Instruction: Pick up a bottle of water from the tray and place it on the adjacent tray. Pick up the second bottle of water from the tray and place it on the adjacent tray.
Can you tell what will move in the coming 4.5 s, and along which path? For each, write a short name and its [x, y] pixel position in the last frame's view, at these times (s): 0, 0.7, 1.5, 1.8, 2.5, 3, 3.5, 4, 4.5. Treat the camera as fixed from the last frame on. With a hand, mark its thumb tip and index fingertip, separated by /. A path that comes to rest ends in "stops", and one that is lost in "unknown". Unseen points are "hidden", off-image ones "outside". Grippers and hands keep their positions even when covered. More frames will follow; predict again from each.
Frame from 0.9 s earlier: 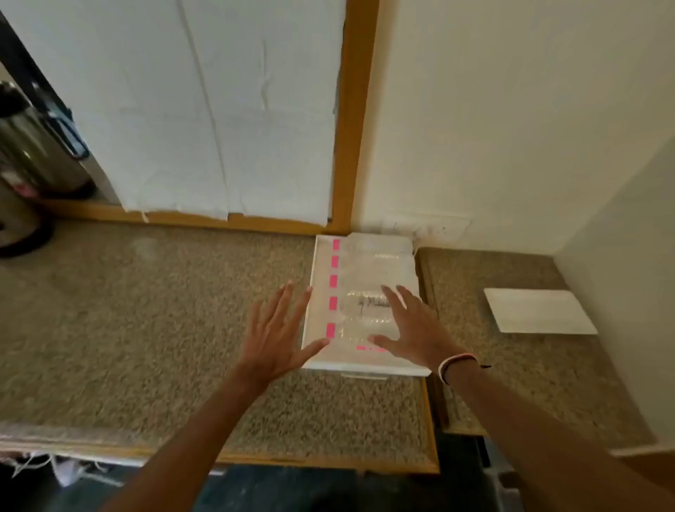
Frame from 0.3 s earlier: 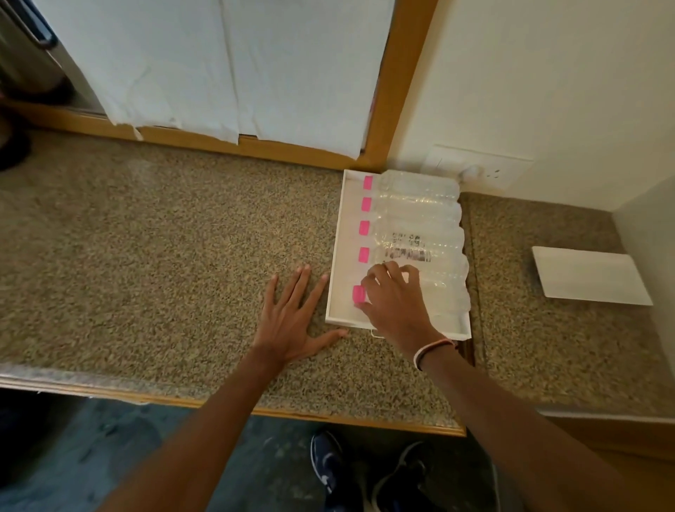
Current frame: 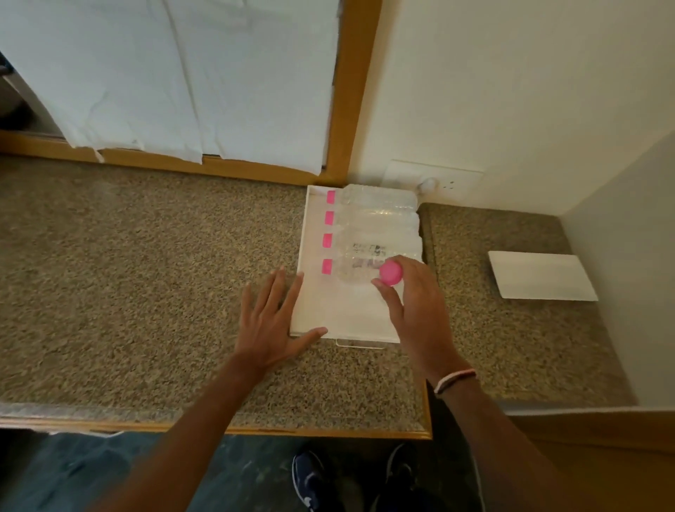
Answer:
clear water bottle with pink cap: [391, 281] [571, 239] [550, 251] stops
clear water bottle with pink cap: [369, 268] [369, 268] [369, 268] [369, 268] [367, 253] [494, 194] outside [584, 242] [582, 245]
left hand: [324, 326]/[298, 279] [535, 296]/[497, 241] [524, 298]/[484, 251] [461, 282]/[425, 223] [297, 297]/[279, 277] [410, 260]/[378, 213] [531, 269]/[496, 220] [515, 293]/[477, 254] [519, 291]/[484, 249]
right hand: [375, 279]/[388, 265] [586, 217]/[583, 210] [569, 229]/[574, 217] [514, 213]/[511, 205] [356, 252]/[366, 230] [535, 175]/[550, 156] outside [599, 231]/[607, 215] [595, 232]/[602, 215]

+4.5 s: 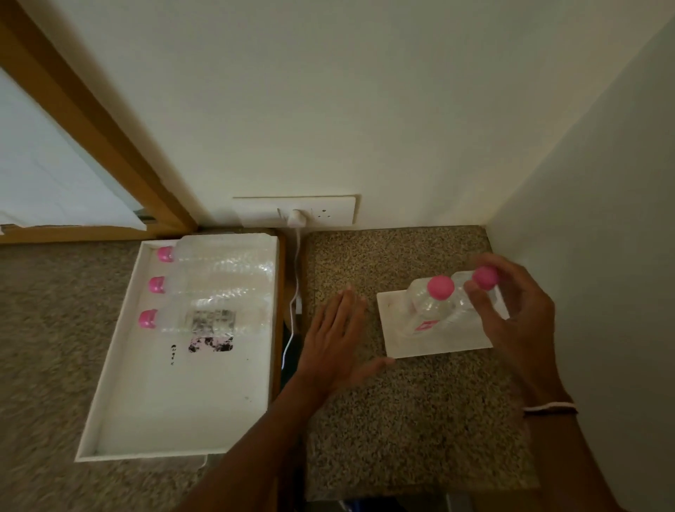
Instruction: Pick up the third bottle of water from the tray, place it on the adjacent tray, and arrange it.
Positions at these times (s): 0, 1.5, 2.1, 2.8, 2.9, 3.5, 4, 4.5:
clear water bottle with pink cap: [428, 303] [428, 303] [428, 303] [428, 303] [428, 303] [428, 303] [415, 305] [376, 292]
clear water bottle with pink cap: [467, 292] [471, 295] [471, 295] [471, 295] [471, 295] [471, 295] [459, 296] [421, 289]
clear water bottle with pink cap: [208, 319] [215, 299] [566, 194] [507, 298] [507, 300] [519, 302] [503, 305] [463, 302]
small white rectangular tray: [441, 321] [441, 321] [441, 321] [441, 321] [441, 321] [441, 321] [443, 325] [410, 315]
left hand: [392, 359]/[361, 297] [196, 386]/[149, 333] [362, 348]/[320, 276] [397, 365]/[358, 311] [396, 366]/[357, 312] [412, 354]/[364, 299] [415, 343]/[395, 299] [380, 320]/[366, 289]
right hand: [468, 283]/[479, 257] [188, 287]/[206, 250] [639, 160]/outside [521, 286]/[524, 261] [519, 290]/[521, 265] [502, 318]/[545, 275] [462, 339]/[482, 311] [434, 329]/[459, 307]

